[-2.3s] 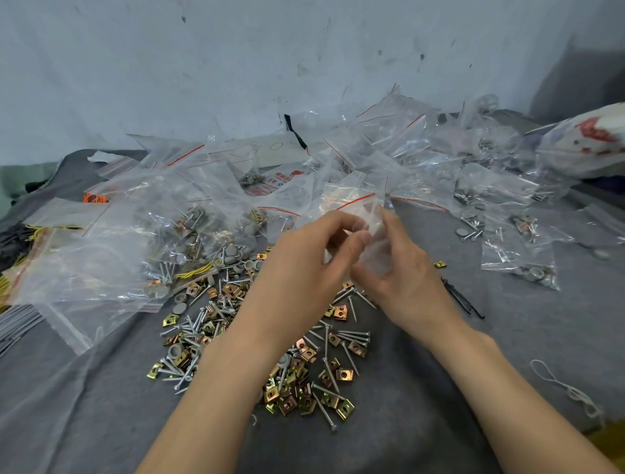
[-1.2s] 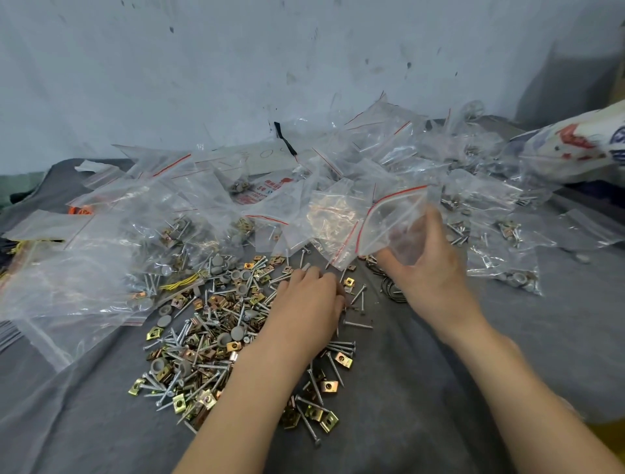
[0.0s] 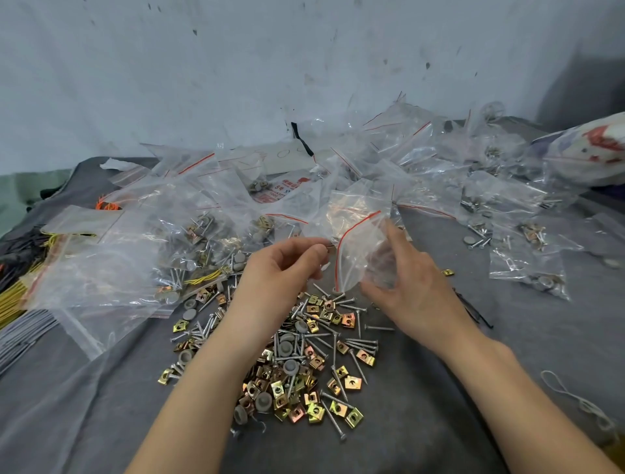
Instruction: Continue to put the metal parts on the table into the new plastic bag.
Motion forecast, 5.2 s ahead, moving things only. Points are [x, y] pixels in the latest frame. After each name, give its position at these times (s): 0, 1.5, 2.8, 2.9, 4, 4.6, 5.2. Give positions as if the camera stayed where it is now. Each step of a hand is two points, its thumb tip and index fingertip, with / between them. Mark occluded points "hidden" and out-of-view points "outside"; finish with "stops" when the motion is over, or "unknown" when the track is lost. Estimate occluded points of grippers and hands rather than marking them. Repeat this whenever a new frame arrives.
clear zip bag with red seal: [365, 252] [374, 253] stops
small metal washer: hidden hidden [319, 258] [321, 260] [368, 241] hidden hidden
left hand: [319, 250]/[329, 245] [320, 302]/[321, 294] [307, 265]/[322, 251] [312, 269]/[325, 252] [356, 242]/[375, 233] [295, 290]/[303, 283] [297, 284]/[308, 288]
right hand: [358, 279]/[371, 217] [368, 277]/[378, 220] [370, 272]/[380, 218] [370, 272]/[380, 218] [367, 281]/[379, 218] [369, 275]/[378, 220] [368, 272]/[376, 219]

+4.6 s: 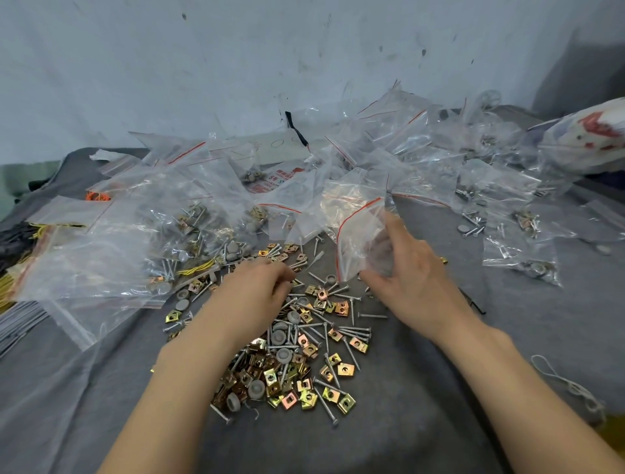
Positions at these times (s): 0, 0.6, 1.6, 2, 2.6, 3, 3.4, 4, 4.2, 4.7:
small metal washer: hidden hidden hidden hidden hidden hidden [303, 248] [325, 235] [324, 233] [355, 231]
left hand: [288, 279]/[296, 273] [290, 273]/[302, 278] [308, 295]/[307, 294] [309, 287]/[305, 292] [309, 288]/[308, 286] [310, 290]/[308, 295] [298, 251]/[308, 244] [324, 245]/[327, 231] [321, 237]/[323, 230] [348, 233]/[351, 230]

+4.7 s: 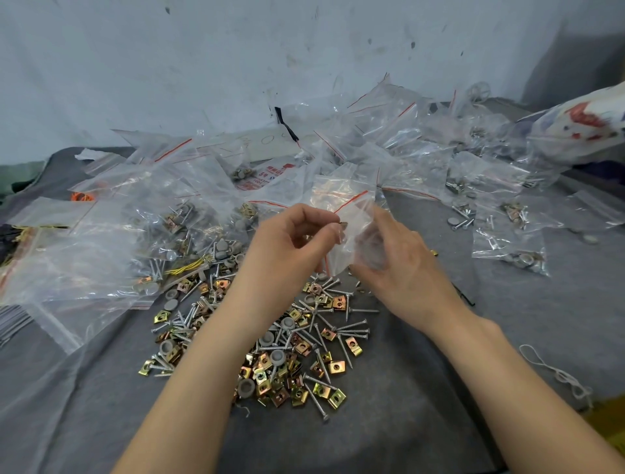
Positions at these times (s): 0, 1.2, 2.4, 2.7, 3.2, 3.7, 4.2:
left hand: [335, 228]/[338, 225] [295, 291]/[291, 293] [305, 283]/[295, 292] [288, 256]/[298, 252] [297, 244]/[303, 236] [328, 223]/[338, 209] [336, 213]/[350, 202]

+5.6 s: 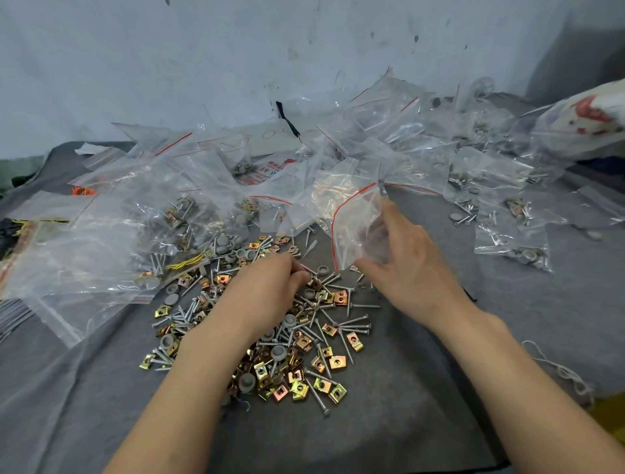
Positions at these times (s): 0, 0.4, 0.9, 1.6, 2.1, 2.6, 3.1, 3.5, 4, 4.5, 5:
clear zip bag with red seal: [359, 227] [359, 226] [359, 227] [359, 226] [358, 224] [352, 233] [355, 231] [405, 216] [395, 219] [358, 225] [380, 219]
left hand: [308, 269]/[303, 278] [312, 269]/[302, 278] [309, 265]/[303, 266] [304, 266]/[302, 258] [317, 255]/[318, 247] [339, 250]/[341, 249] [325, 246]/[336, 241] [289, 215]/[301, 213] [312, 177]/[323, 173] [338, 195]/[347, 191] [331, 192]/[337, 187]
right hand: [353, 248]/[364, 196] [354, 248]/[363, 197] [355, 250]/[361, 198] [354, 249]/[363, 198] [350, 253]/[363, 192] [332, 255]/[344, 240] [346, 252]/[357, 246] [378, 223]/[386, 196] [365, 221]/[372, 199] [329, 236]/[344, 201] [383, 176]/[369, 185]

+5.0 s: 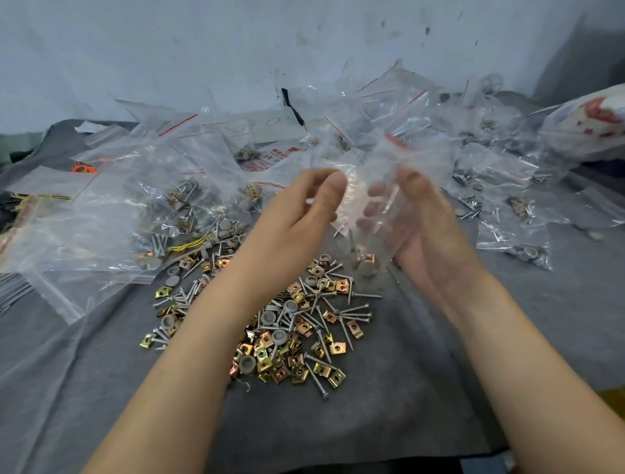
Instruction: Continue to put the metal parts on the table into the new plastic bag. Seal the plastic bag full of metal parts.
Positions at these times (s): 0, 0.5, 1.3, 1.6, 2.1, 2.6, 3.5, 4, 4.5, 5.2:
clear zip bag with red seal: [388, 208] [410, 203] [358, 211] [340, 228] [345, 232] [358, 221] [349, 227] [349, 226] [347, 231] [350, 238]
left hand: [341, 177]/[346, 175] [367, 221]/[388, 255] [309, 242]/[316, 257] [311, 203]/[310, 209] [301, 178]/[320, 192] [312, 210]/[322, 228] [302, 185]/[313, 193] [302, 182]/[311, 192] [312, 188]/[319, 199] [337, 189]/[329, 163]
right hand: [394, 164]/[378, 174] [446, 144]/[379, 154] [394, 174]/[382, 174] [360, 190]/[354, 196] [394, 177]/[373, 186] [414, 162]/[395, 174] [412, 165]/[399, 174] [413, 163]/[401, 177] [399, 171]/[384, 184] [365, 185]/[356, 193]

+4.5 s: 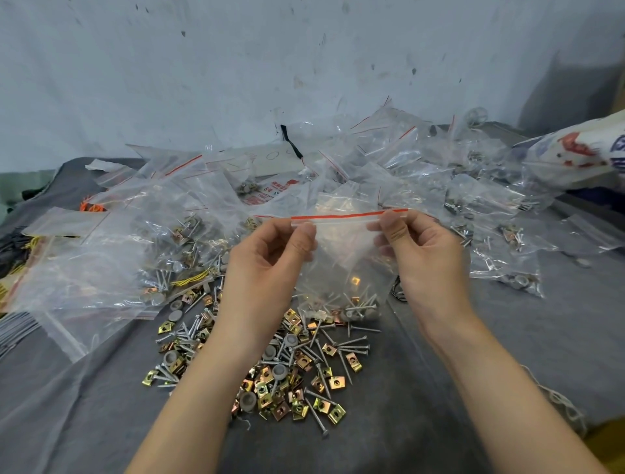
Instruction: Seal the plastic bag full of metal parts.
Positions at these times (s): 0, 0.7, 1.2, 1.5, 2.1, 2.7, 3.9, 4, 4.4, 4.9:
clear zip bag with red seal: [342, 268] [345, 275] [348, 279] [350, 277] [343, 274] [346, 275] [342, 271] [343, 269] [358, 279] [348, 278]
left hand: [308, 228]/[315, 238] [331, 230]/[323, 206] [345, 235]/[343, 233] [344, 237]/[343, 233] [323, 240]/[326, 234] [325, 239]/[328, 238] [289, 229]/[298, 235] [306, 224]/[307, 218] [350, 232]/[343, 232] [321, 237]/[318, 238]
right hand: [388, 211]/[375, 222] [357, 226]/[349, 232] [350, 227]/[347, 230] [352, 224]/[354, 228] [368, 218]/[364, 223] [352, 231]/[355, 204] [367, 221]/[373, 186] [368, 218]/[378, 182] [357, 228]/[358, 195] [367, 224]/[369, 204]

